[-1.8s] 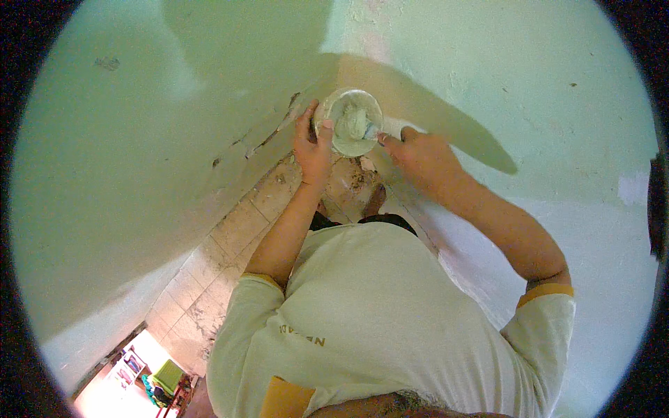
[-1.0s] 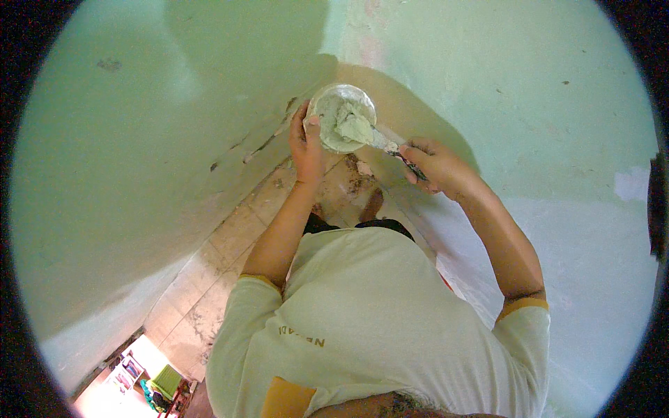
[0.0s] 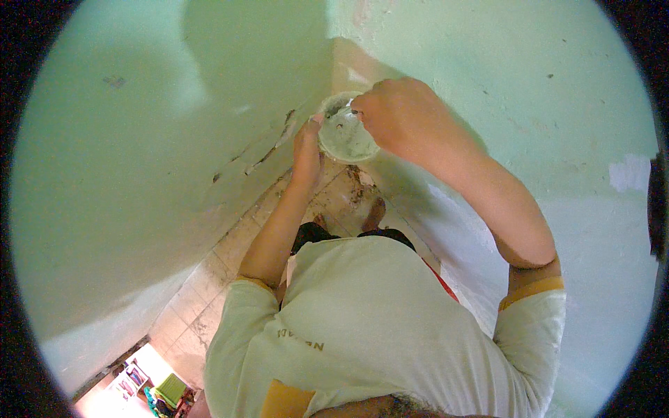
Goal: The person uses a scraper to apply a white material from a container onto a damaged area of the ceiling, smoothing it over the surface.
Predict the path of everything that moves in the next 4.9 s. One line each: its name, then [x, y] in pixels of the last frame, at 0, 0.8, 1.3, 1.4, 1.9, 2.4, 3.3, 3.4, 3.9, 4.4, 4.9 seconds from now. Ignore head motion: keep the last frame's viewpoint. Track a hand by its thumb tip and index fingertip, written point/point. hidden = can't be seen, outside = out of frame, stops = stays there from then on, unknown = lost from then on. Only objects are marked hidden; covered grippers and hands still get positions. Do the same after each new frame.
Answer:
round plastic tub of putty: [348, 127] [348, 113] [346, 115] [343, 113] [333, 110] [326, 110] [321, 114] [328, 114] [325, 118] [324, 118] [314, 117]
metal scraper with dark handle: [351, 107] [356, 100] [362, 101] [355, 113] [348, 119] [360, 116] [352, 133] [340, 141] [355, 128] [347, 130] [336, 141]
left hand: [315, 118]/[329, 116] [313, 107]/[323, 109] [309, 109]/[318, 109] [307, 107]/[318, 107] [296, 112]/[310, 104] [291, 117]/[296, 104] [286, 123]/[294, 106] [289, 122]/[298, 107] [292, 127]/[293, 110] [289, 125]/[291, 109] [282, 126]/[284, 108]
right hand: [367, 112]/[367, 107] [372, 98]/[373, 96] [383, 110]/[381, 104] [373, 126]/[369, 118] [368, 135]/[361, 122] [376, 130]/[367, 113] [368, 140]/[360, 126] [360, 149]/[350, 135] [361, 142]/[360, 131] [365, 140]/[353, 123] [350, 147]/[350, 140]

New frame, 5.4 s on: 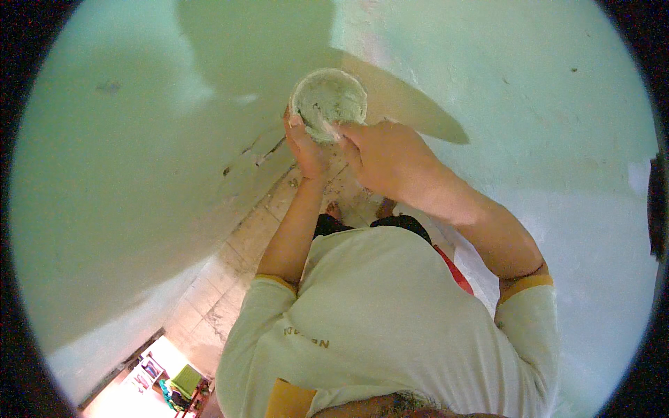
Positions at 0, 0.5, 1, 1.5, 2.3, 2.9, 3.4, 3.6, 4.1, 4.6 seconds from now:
round plastic tub of putty: [328, 104] [334, 108] [339, 114] [317, 110] [318, 111] [354, 137] [333, 146] [334, 149] [332, 164] [327, 167]
metal scraper with dark handle: [336, 134] [370, 106] [364, 107] [384, 93] [384, 127] [378, 144] [361, 156] [355, 156] [349, 162] [350, 162]
left hand: [294, 117]/[300, 101] [302, 112]/[301, 102] [305, 113]/[316, 110] [285, 108]/[305, 101] [284, 113]/[301, 107] [322, 133]/[330, 131] [308, 149]/[306, 143] [308, 153]/[305, 148] [309, 169]/[303, 161] [301, 172]/[298, 166]
right hand: [352, 144]/[347, 130] [393, 114]/[385, 99] [374, 104]/[372, 100] [415, 97]/[407, 101] [412, 131]/[404, 132] [388, 144]/[388, 139] [371, 152]/[374, 152] [362, 155]/[366, 153] [355, 155]/[359, 163] [364, 152]/[357, 158]

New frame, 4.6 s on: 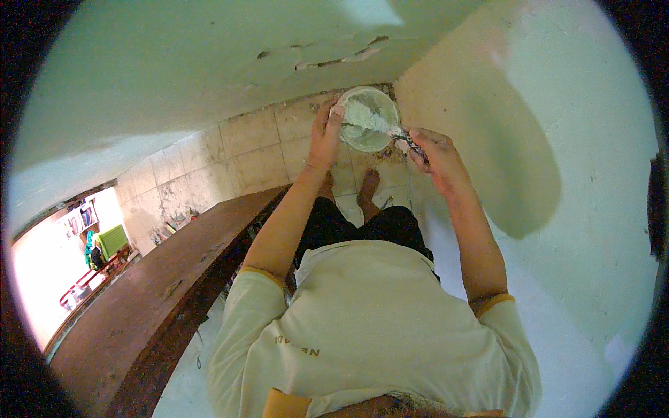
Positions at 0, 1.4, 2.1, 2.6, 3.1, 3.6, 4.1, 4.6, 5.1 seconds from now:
round plastic tub of putty: [367, 119] [339, 112] [313, 125] [315, 125] [316, 126] [315, 131] stops
metal scraper with dark handle: [393, 131] [411, 82] [402, 47] [398, 33] [412, 44] [408, 46] [400, 46] [407, 34] [394, 48]
left hand: [340, 108]/[339, 100] [308, 107]/[317, 104] [283, 123]/[295, 122] [284, 123]/[294, 122] [285, 123]/[297, 122] [283, 129]/[291, 128] [290, 128]/[300, 128] stops
right hand: [414, 133]/[402, 132] [430, 97]/[424, 104] [413, 43]/[411, 45] [410, 23]/[412, 25] [425, 40]/[424, 45] [429, 47]/[419, 51] [410, 41]/[409, 46] [421, 30]/[420, 34] [410, 46]/[406, 51]

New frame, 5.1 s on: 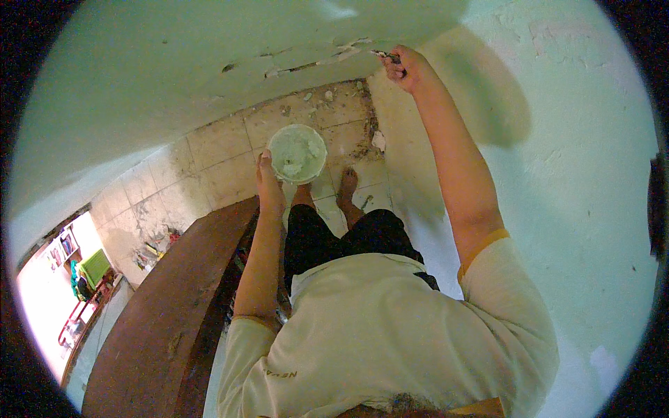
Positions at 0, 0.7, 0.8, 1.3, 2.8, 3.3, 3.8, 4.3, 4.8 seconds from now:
round plastic tub of putty: [296, 154] [305, 159] [304, 160] [306, 158] [304, 162] [301, 163] [291, 169] [291, 172] [300, 175]
metal scraper with dark handle: [376, 52] [399, 46] [394, 33] [388, 51] [386, 43] [406, 61] [351, 52] [344, 64] [346, 55]
left hand: [264, 155]/[274, 147] [271, 158]/[281, 152] [271, 158]/[281, 152] [274, 155]/[285, 150] [273, 162]/[285, 156] [270, 163]/[282, 156] [262, 170]/[274, 163] [264, 173]/[276, 166] [272, 172]/[284, 168]
right hand: [394, 50]/[390, 55] [413, 41]/[405, 48] [410, 27]/[404, 33] [401, 45]/[398, 51] [396, 44]/[400, 40] [415, 57]/[422, 63] [340, 54]/[341, 53] [320, 76]/[329, 65] [320, 64]/[332, 51]

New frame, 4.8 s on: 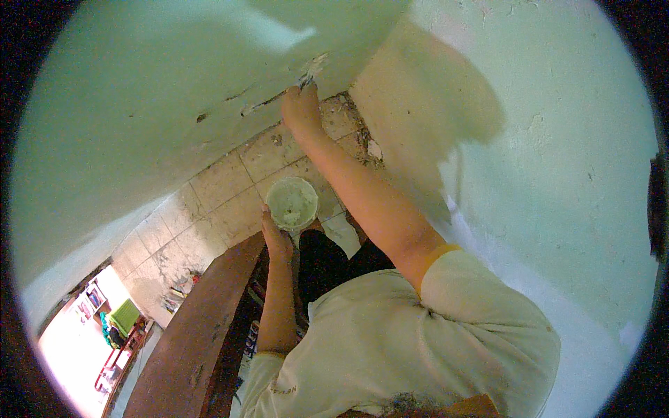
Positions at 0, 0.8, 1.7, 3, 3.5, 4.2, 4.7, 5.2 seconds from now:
round plastic tub of putty: [292, 204] [294, 199] [295, 196] [274, 170] [281, 173] [283, 171] [286, 167] [273, 189]
metal scraper with dark handle: [305, 79] [314, 68] [328, 69] [319, 173] [296, 178] [304, 154] [333, 144] [355, 103]
left hand: [264, 206]/[276, 199] [266, 203]/[278, 194] [266, 200]/[278, 191] [243, 183]/[248, 169] [258, 180]/[251, 168] [249, 178]/[255, 168] [247, 180]/[257, 170] [239, 197]/[254, 187]
right hand: [283, 95]/[292, 79] [279, 85]/[283, 81] [291, 83]/[297, 77] [338, 171]/[340, 160] [299, 174]/[304, 166] [317, 129]/[320, 135] [350, 128]/[349, 133] [368, 109]/[366, 113]

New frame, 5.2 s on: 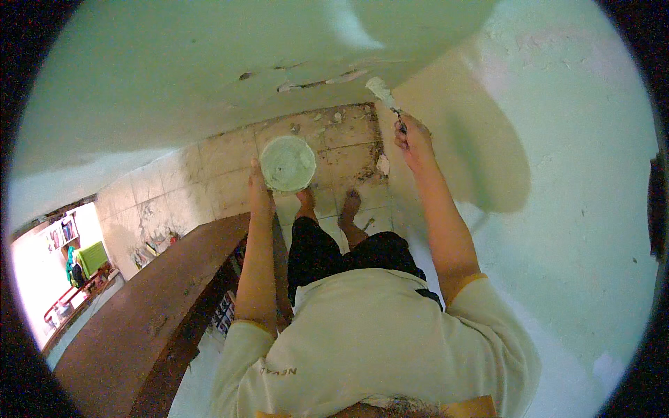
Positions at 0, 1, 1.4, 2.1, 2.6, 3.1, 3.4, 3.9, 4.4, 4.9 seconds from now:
round plastic tub of putty: [287, 164] [301, 169] [304, 175] [300, 176] [303, 180] [301, 183] [301, 183] [304, 182] stops
metal scraper with dark handle: [393, 104] [362, 76] [366, 75] [378, 89] [350, 76] [344, 72] [342, 80] [362, 74] [359, 68] [383, 81]
left hand: [252, 160]/[269, 157] [265, 162]/[283, 162] [269, 165]/[286, 165] [269, 167]/[283, 167] [273, 169]/[286, 169] [271, 171]/[282, 171] [274, 169]/[287, 169] [274, 170]/[285, 171] [277, 169]/[288, 170] [279, 169]/[291, 170]
right hand: [404, 113]/[400, 117] [353, 80]/[352, 83] [355, 77]/[361, 74] [358, 92]/[371, 85] [334, 86]/[348, 81] [321, 74]/[337, 69] [317, 96]/[338, 83] [349, 79]/[351, 81] [337, 74]/[354, 64] [358, 81]/[374, 77]

